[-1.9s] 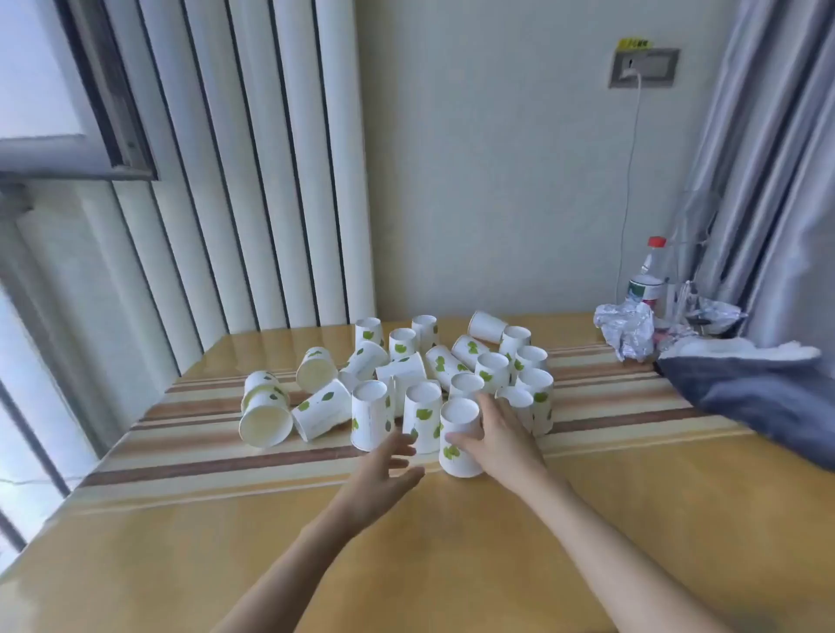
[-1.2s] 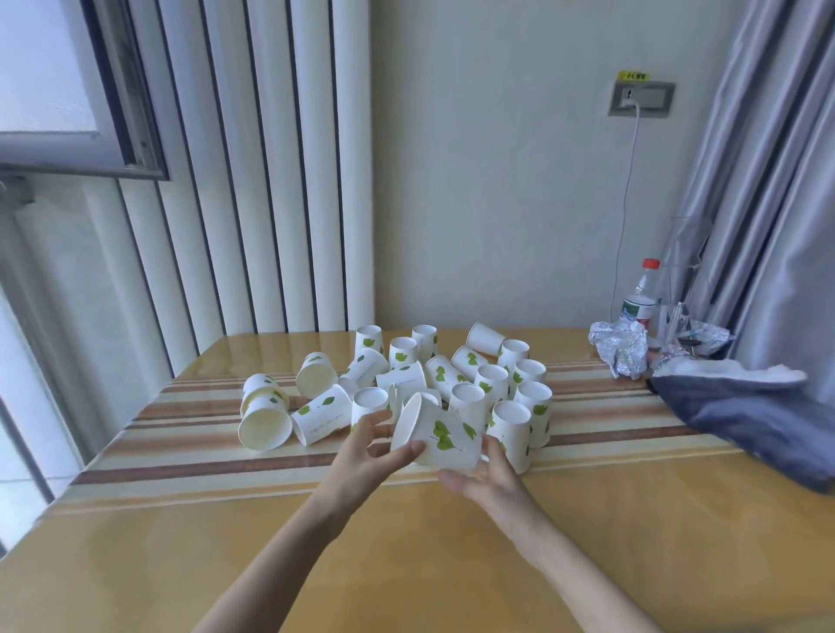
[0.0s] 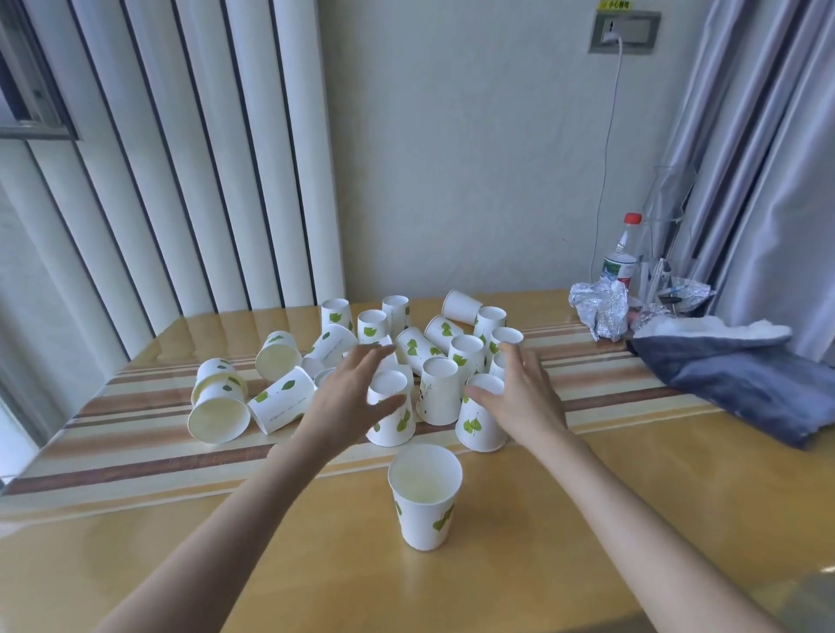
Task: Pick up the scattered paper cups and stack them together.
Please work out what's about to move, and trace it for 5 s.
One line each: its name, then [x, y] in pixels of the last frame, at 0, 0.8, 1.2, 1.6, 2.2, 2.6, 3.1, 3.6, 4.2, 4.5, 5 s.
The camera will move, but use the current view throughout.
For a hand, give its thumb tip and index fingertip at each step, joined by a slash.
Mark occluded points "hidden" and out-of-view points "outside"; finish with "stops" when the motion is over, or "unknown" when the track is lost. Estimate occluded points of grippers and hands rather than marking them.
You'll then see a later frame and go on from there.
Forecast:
white paper cup with green leaves: [481, 412] [506, 446] [498, 422] [422, 445] [422, 474] hidden hidden hidden hidden hidden hidden
white paper cup with green leaves: [390, 407] [374, 422] [351, 430] [282, 456] [359, 404] [426, 450] [421, 460] [410, 419] stops
white paper cup with green leaves: [328, 403] [328, 403] [328, 403] [328, 403] [328, 403] [328, 403] [328, 403] [328, 403] [336, 407] [321, 410] [298, 432]
white paper cup with green leaves: [505, 350] [505, 350] [505, 350] [505, 350] [505, 350] [505, 350] [505, 350] [505, 350] [504, 375] [503, 374] [538, 408]
left hand: [404, 393]/[394, 342] [355, 450]/[364, 392] [365, 449]/[331, 402] [308, 472]/[268, 403] [369, 428]/[337, 360] [444, 482]/[416, 408] [431, 500]/[418, 440] [425, 449]/[383, 369] [350, 404]/[332, 358] [327, 416]/[299, 385] [305, 457]/[280, 423]
right hand: [468, 386]/[496, 351] [524, 478]/[519, 420] [481, 411]/[511, 389] [413, 449]/[433, 384] [406, 526]/[446, 412] [460, 524]/[494, 416] [456, 527]/[483, 423] [481, 420]/[487, 374] [504, 385]/[521, 359] [489, 380]/[515, 342] [528, 418]/[549, 373]

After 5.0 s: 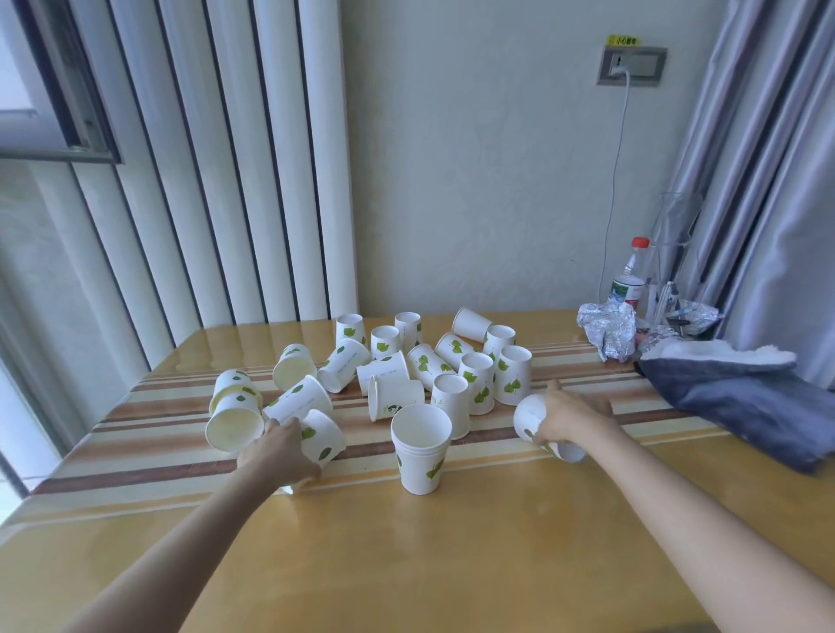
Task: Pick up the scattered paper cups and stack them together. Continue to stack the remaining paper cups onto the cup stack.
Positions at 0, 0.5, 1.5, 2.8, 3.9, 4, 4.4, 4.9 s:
white paper cup with green leaves: [313, 442] [418, 396] [423, 431] hidden hidden hidden hidden hidden
white paper cup with green leaves: [545, 426] [545, 434] [525, 433] [423, 440] [423, 440] [423, 440] [423, 440] hidden
white paper cup with panda print: [450, 403] [450, 403] [450, 403] [450, 403] [493, 427] [503, 418] [441, 380] [417, 420]
white paper cup with panda print: [395, 397] [395, 397] [395, 397] [395, 397] [359, 382] [346, 386] [320, 401] [314, 426]
left hand: [319, 467]/[296, 433] [438, 425]/[394, 352] [440, 467]/[409, 391] [381, 411]/[373, 399] [373, 388]/[339, 363] [360, 383]/[328, 366] [327, 383]/[320, 375] [315, 420]/[318, 431]
right hand: [536, 436]/[556, 392] [527, 445]/[560, 386] [503, 448]/[530, 396] [471, 404]/[468, 378] [503, 447]/[497, 393] [496, 438]/[514, 368] [426, 393]/[454, 340] [414, 434]/[426, 397]

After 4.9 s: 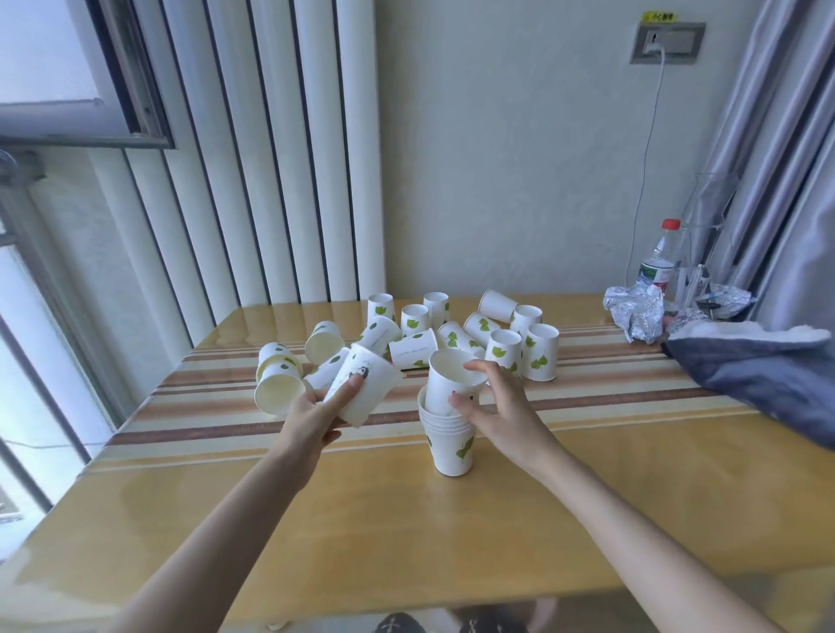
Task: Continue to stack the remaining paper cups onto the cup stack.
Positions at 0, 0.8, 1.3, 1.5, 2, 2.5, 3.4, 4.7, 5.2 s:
white paper cup with panda print: [453, 382] [454, 409] hidden hidden hidden hidden hidden hidden hidden
white paper cup with panda print: [359, 385] [439, 354] [458, 400] [457, 401] [457, 401] [457, 401] [457, 401] hidden hidden
white paper cup with green leaves: [502, 352] [502, 352] [502, 352] [502, 352] [502, 352] [502, 358] [464, 304] [455, 393] hidden
white paper cup with green leaves: [540, 352] [540, 352] [540, 352] [540, 352] [540, 352] [536, 348] [563, 330] [487, 340] [454, 386]
left hand: [361, 378]/[360, 393] [454, 369]/[441, 341] [479, 421]/[430, 350] [465, 406]/[454, 368] [476, 328]/[471, 308] [523, 360]/[511, 323] [476, 305]/[471, 314] [471, 432]/[438, 378] [461, 437]/[433, 385]
right hand: [450, 395]/[460, 364] [508, 388]/[502, 360] [530, 406]/[527, 382] [523, 415]/[522, 387] [545, 360]/[548, 342] [519, 344]/[537, 322] [556, 330]/[563, 338] [475, 362]/[504, 310] [457, 375]/[449, 360]

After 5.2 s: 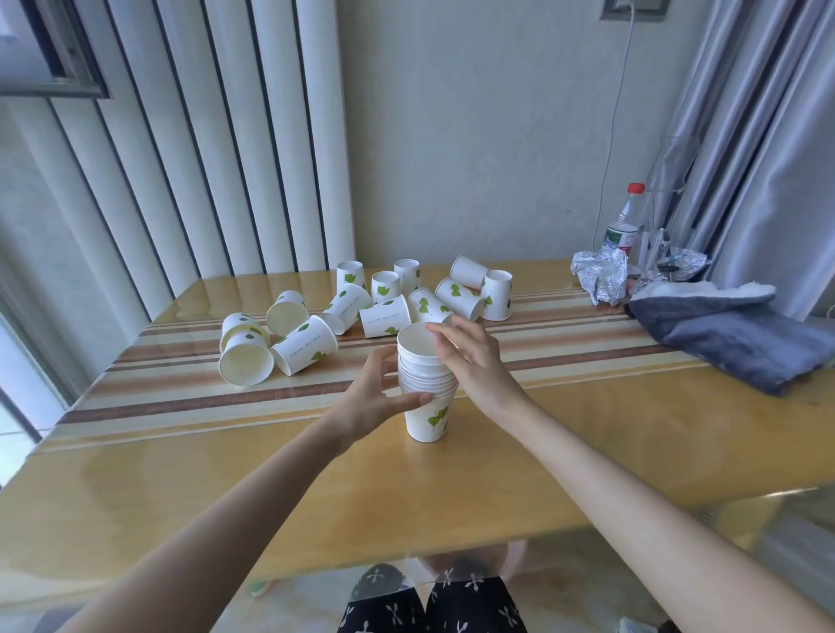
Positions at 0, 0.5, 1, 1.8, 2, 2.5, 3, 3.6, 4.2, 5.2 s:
white paper cup with green leaves: [427, 420] [427, 420] [427, 420] [427, 420] [427, 420] [427, 420] [427, 420] [427, 420] [436, 396] [441, 381]
white paper cup with green leaves: [386, 317] [386, 317] [386, 317] [392, 295] [395, 269] [430, 321] [430, 345] hidden hidden hidden
white paper cup with green leaves: [429, 307] [429, 307] [429, 307] [449, 294] [467, 276] [494, 277] [495, 288] [427, 338] [442, 319] [449, 309]
left hand: [433, 396]/[405, 348] [387, 314]/[383, 318] [395, 307]/[378, 287] [400, 303]/[378, 282] [400, 271]/[380, 257] [444, 336]/[417, 278] [442, 386]/[405, 309] [434, 387]/[402, 324] [445, 384]/[422, 338] [285, 367]/[279, 344]
right hand: [427, 335]/[420, 321] [467, 307]/[451, 306] [438, 311]/[452, 295] [444, 304]/[465, 284] [457, 291]/[475, 270] [481, 293]/[501, 272] [475, 313]/[500, 283] [418, 360]/[438, 313] [434, 375]/[453, 322] [358, 363]/[354, 349]

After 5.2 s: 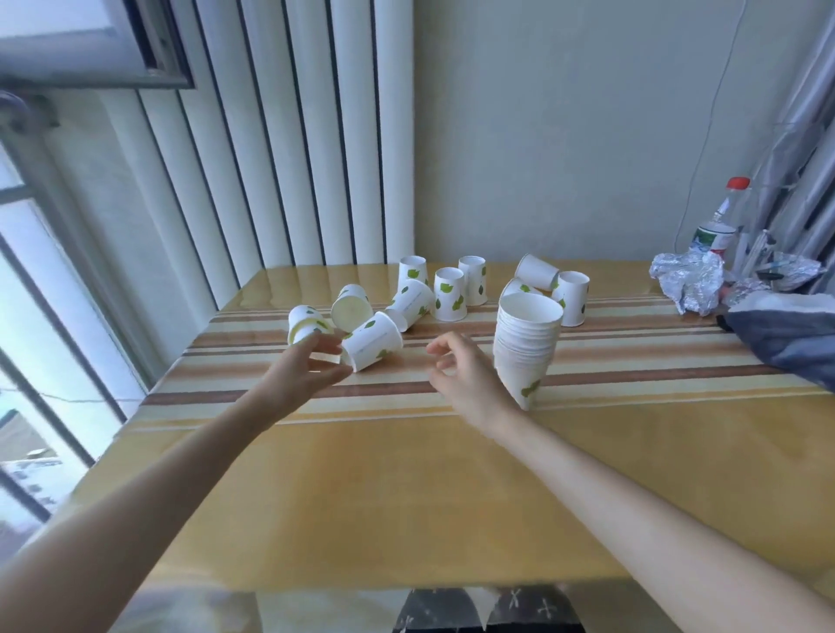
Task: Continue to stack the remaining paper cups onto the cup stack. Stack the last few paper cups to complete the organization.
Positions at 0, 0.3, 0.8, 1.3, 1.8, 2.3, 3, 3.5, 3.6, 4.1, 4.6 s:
white paper cup with green leaves: [372, 341] [372, 341] [372, 331] [403, 260] [544, 277] [521, 309] hidden hidden hidden hidden hidden
white paper cup with green leaves: [314, 339] [314, 339] [318, 347] [340, 286] [441, 274] [474, 255] [527, 309] stops
white paper cup with green leaves: [515, 290] [515, 290] [515, 290] [515, 290] [515, 290] [515, 290] [515, 290] [515, 290] [515, 290] [524, 303] [530, 248]
white paper cup with green leaves: [569, 298] [569, 298] [569, 298] [569, 298] [569, 298] [569, 298] [569, 298] [569, 298] [569, 298] [564, 296] [581, 271]
left hand: [353, 367]/[346, 342] [263, 346]/[292, 315] [317, 371]/[321, 322] [359, 300]/[342, 269] [463, 275]/[436, 255] [497, 253]/[470, 229] [554, 324]/[503, 258] [493, 246]/[489, 235] [487, 260]/[489, 258] [522, 278]/[502, 302] [542, 222]/[501, 231]
right hand: [429, 368]/[424, 352] [368, 324]/[398, 345] [372, 309]/[408, 327] [402, 239]/[450, 227] [544, 259]/[563, 246] [541, 301]/[535, 283] [620, 316]/[625, 297] [596, 306]/[602, 288] [587, 296]/[600, 279] [553, 283]/[577, 269] [584, 257]/[604, 249]

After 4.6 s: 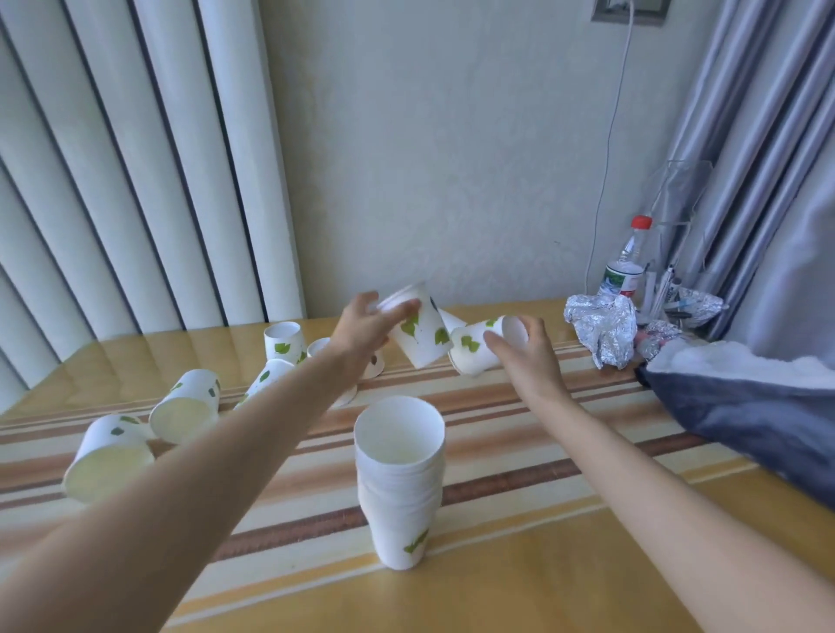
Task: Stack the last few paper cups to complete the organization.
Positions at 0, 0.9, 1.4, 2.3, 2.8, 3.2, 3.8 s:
white paper cup with green leaves: [401, 543] [401, 543] [401, 543] [407, 545] [494, 482] [498, 491] [498, 491]
white paper cup with green leaves: [417, 325] [403, 443] hidden hidden hidden hidden hidden
white paper cup with green leaves: [487, 345] [483, 344] [396, 392] [413, 421] [508, 375] [519, 379] [519, 379]
left hand: [424, 299]/[386, 297] [444, 502]/[392, 375] [396, 388]/[380, 360] [433, 506]/[422, 450] [441, 462]/[415, 428] [307, 460]/[297, 432] [287, 396]/[262, 367]
right hand: [487, 330]/[511, 315] [477, 368]/[471, 360] [401, 451]/[423, 377] [390, 535]/[415, 459] [477, 474]/[506, 423] [457, 558]/[469, 520] [310, 377]/[309, 341]

